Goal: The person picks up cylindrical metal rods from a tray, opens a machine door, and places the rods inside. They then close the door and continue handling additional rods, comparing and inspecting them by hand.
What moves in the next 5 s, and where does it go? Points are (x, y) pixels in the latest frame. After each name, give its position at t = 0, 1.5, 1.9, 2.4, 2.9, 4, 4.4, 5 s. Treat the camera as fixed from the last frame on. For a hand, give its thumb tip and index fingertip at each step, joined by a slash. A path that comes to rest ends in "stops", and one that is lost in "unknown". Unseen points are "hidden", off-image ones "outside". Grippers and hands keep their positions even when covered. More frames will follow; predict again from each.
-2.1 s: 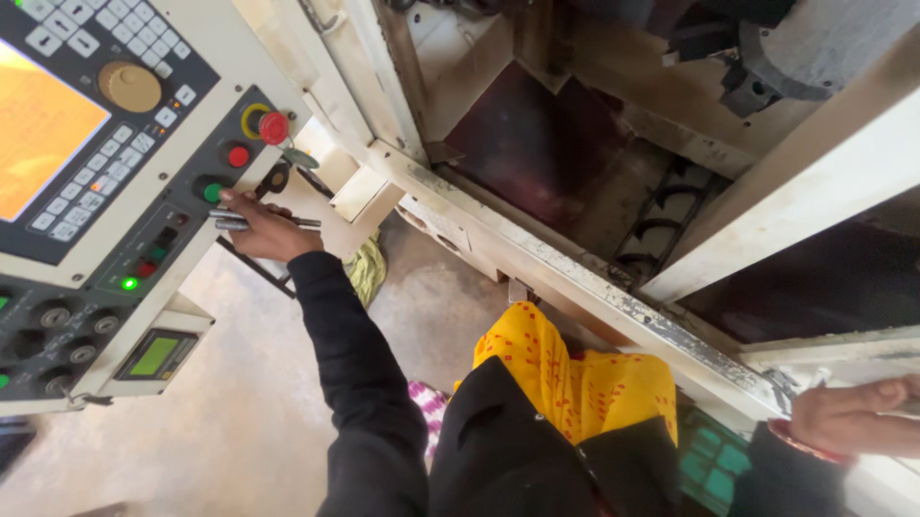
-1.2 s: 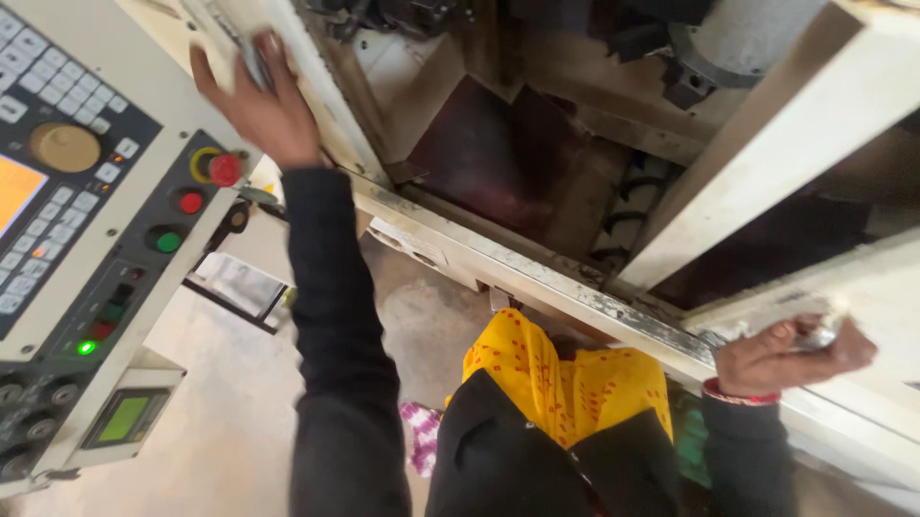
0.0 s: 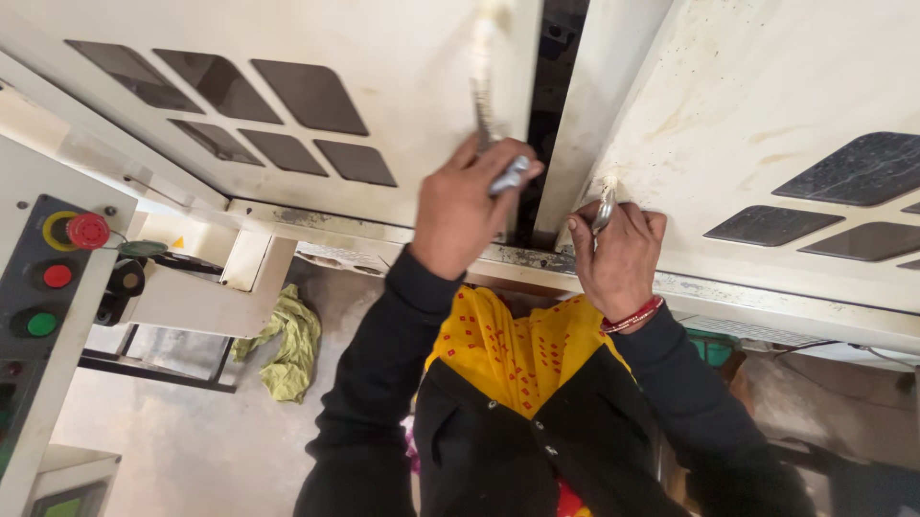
cream sliding machine door with long handle: (323, 103) (400, 123) stops
cream sliding machine door with short chrome handle: (783, 129) (741, 162) stops
cylindrical steel rod: (507, 172) (546, 278) (538, 281) (555, 322) (573, 296) (563, 294) (557, 298) (539, 294)
cylindrical steel rod: (512, 181) (556, 274) (548, 279) (570, 321) (595, 292) (586, 289) (581, 291) (563, 292)
left hand: (532, 170)/(526, 154) (498, 258)/(504, 237) (539, 281)/(561, 281) (563, 321)/(579, 318) (576, 328)/(590, 307) (564, 327)/(577, 307) (559, 325)/(573, 307) (546, 319)/(558, 309)
right hand: (571, 218)/(581, 217) (553, 300)/(557, 303) (558, 311)/(553, 310) (570, 287)/(553, 272) (619, 294)/(608, 228) (612, 274)/(601, 231) (596, 297)/(590, 234) (585, 274)/(582, 240)

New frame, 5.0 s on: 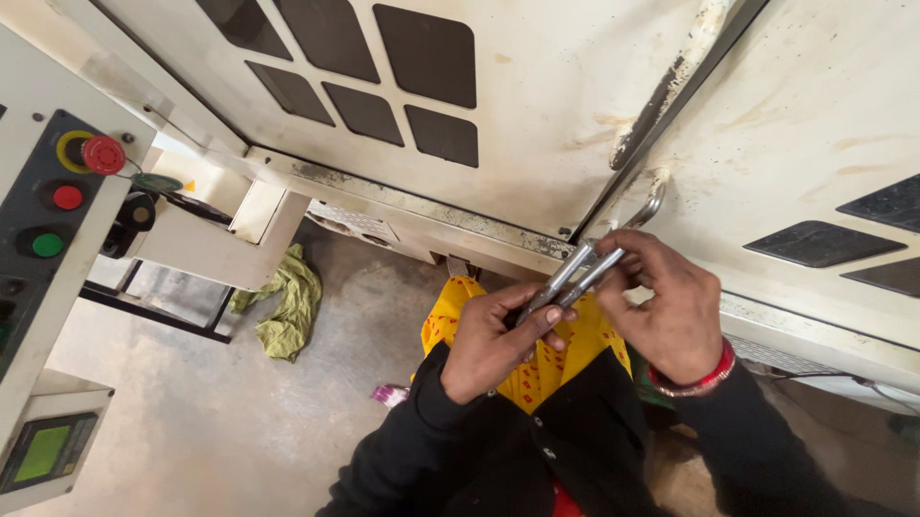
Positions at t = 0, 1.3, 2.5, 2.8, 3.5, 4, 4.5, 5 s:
cylindrical steel rod: (553, 284) (536, 285) (535, 289) (531, 285) (536, 289) (530, 282) (533, 279) (535, 287)
cylindrical steel rod: (579, 286) (559, 281) (556, 285) (555, 284) (554, 286) (554, 282) (556, 279) (560, 289)
left hand: (556, 312)/(570, 303) (539, 307)/(547, 287) (539, 312)/(543, 292) (534, 310)/(544, 294) (537, 312)/(537, 284) (535, 307)/(543, 290) stops
right hand: (606, 270)/(608, 233) (583, 267)/(581, 231) (570, 286)/(577, 242) (578, 283)/(574, 238) (568, 287)/(574, 248) (576, 278)/(570, 232) (568, 288)/(571, 228) (580, 264)/(580, 230)

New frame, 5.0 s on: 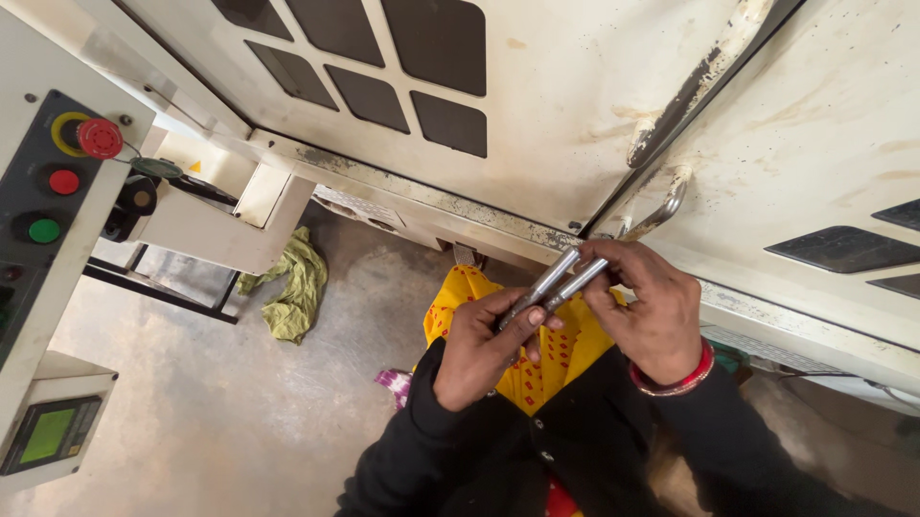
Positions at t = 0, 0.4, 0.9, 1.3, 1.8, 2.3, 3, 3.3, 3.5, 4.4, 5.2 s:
cylindrical steel rod: (538, 290) (538, 285) (538, 295) (536, 287) (532, 285) (525, 287) (519, 289) (520, 298) (526, 298) (521, 284) (493, 265)
cylindrical steel rod: (563, 293) (563, 285) (557, 294) (564, 284) (562, 287) (555, 291) (543, 306) (545, 312) (552, 314) (546, 280) (522, 263)
left hand: (537, 311)/(552, 296) (544, 311)/(553, 290) (549, 313)/(548, 289) (540, 312)/(549, 294) (530, 303)/(552, 293) (520, 300)/(550, 307) (507, 301)/(543, 310) (508, 308)/(541, 319) (519, 315)/(543, 324) (524, 306)/(523, 293) (497, 284)/(513, 273)
right hand: (585, 268)/(587, 233) (582, 288)/(576, 226) (561, 296)/(560, 252) (579, 301)/(584, 230) (580, 299)/(585, 230) (576, 286)/(578, 226) (560, 303)/(548, 291) (559, 305)/(546, 298) (572, 270)/(562, 262) (550, 300)/(548, 272) (544, 276)/(554, 267)

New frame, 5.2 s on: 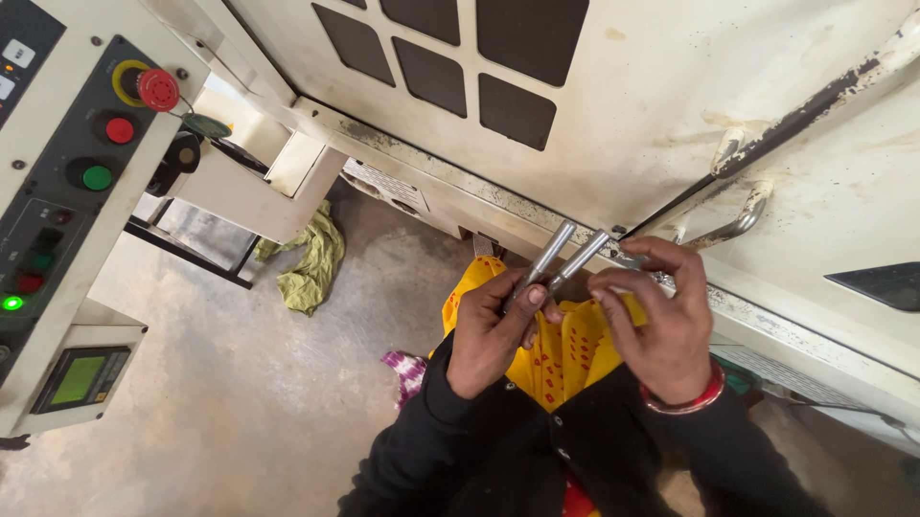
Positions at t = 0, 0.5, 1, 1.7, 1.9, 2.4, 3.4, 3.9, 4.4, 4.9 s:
cylindrical steel rod: (536, 270) (550, 278) (551, 282) (556, 298) (560, 311) (545, 328) (568, 375) (651, 352) (609, 341) (590, 368)
cylindrical steel rod: (566, 271) (573, 281) (572, 285) (584, 296) (579, 315) (557, 333) (579, 387) (661, 363) (621, 353) (604, 375)
left hand: (540, 290)/(555, 280) (552, 303)/(559, 286) (557, 306)/(559, 292) (554, 321)/(558, 304) (553, 333)/(560, 308) (512, 280)/(529, 264) (544, 347)/(576, 305) (560, 296)/(581, 292) (598, 350)/(616, 321) (604, 386)/(624, 362)
right hand: (589, 288)/(601, 279) (587, 286)/(604, 263) (593, 283)/(605, 266) (572, 307)/(556, 262) (555, 316)/(530, 298) (556, 309)/(537, 319) (573, 345)/(575, 331) (657, 343)/(642, 332) (595, 359)/(602, 336) (579, 375)/(584, 348)

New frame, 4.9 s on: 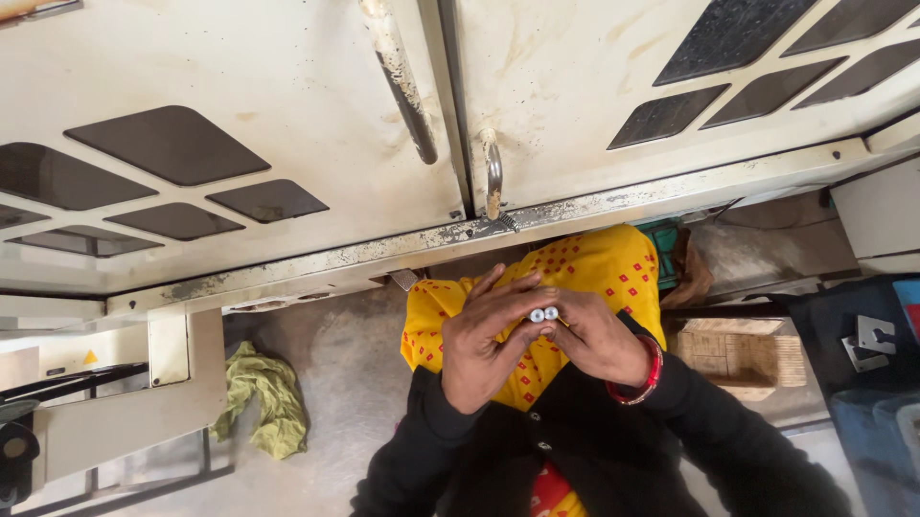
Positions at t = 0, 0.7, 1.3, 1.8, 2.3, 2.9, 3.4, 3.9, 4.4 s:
cylindrical steel rod: (536, 316) (516, 304) (541, 304) (540, 294) (546, 288) (544, 280) (550, 282) (560, 278) (565, 278)
cylindrical steel rod: (551, 313) (531, 304) (568, 306) (914, 314) outside outside outside outside outside
left hand: (552, 324)/(551, 294) (512, 291)/(527, 285) (545, 297)/(556, 282) (535, 277)/(549, 270) (543, 269)/(557, 261) (541, 261)/(555, 255) (548, 263)/(561, 256) (558, 259)/(573, 255) (564, 258)/(578, 254)
right hand: (538, 325)/(524, 302) (551, 317)/(533, 304) (568, 331)/(572, 316) (886, 313)/(898, 305) outside outside outside outside outside

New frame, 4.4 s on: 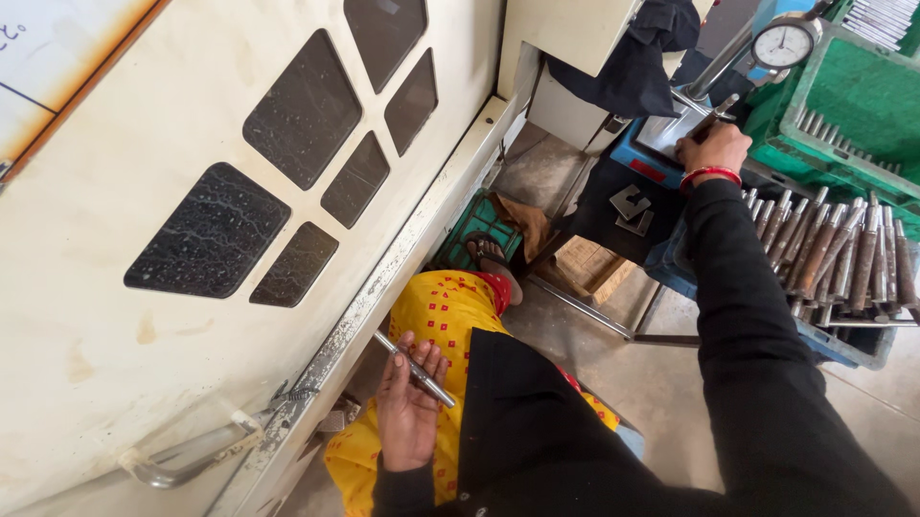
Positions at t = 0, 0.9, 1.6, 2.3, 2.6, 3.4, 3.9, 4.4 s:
cylindrical steel rod: (415, 369) (419, 362) (418, 363) (399, 359) (359, 350) (175, 361) (201, 341) (283, 438)
cylindrical steel rod: (710, 119) (717, 104) (719, 99) hidden hidden hidden hidden hidden
left hand: (398, 357)/(409, 337) (406, 350)/(416, 330) (404, 350)/(414, 331) (393, 351)/(390, 330) (362, 359)/(350, 338) (297, 374)/(289, 370) (288, 362)/(280, 360) (267, 479)/(250, 460)
right hand: (676, 137)/(698, 131) (685, 122)/(702, 116) (683, 120)/(707, 114) (436, 326)/(427, 311) (388, 366)/(360, 350) (164, 407)/(119, 367) (202, 360)/(149, 348) (308, 427)/(301, 419)

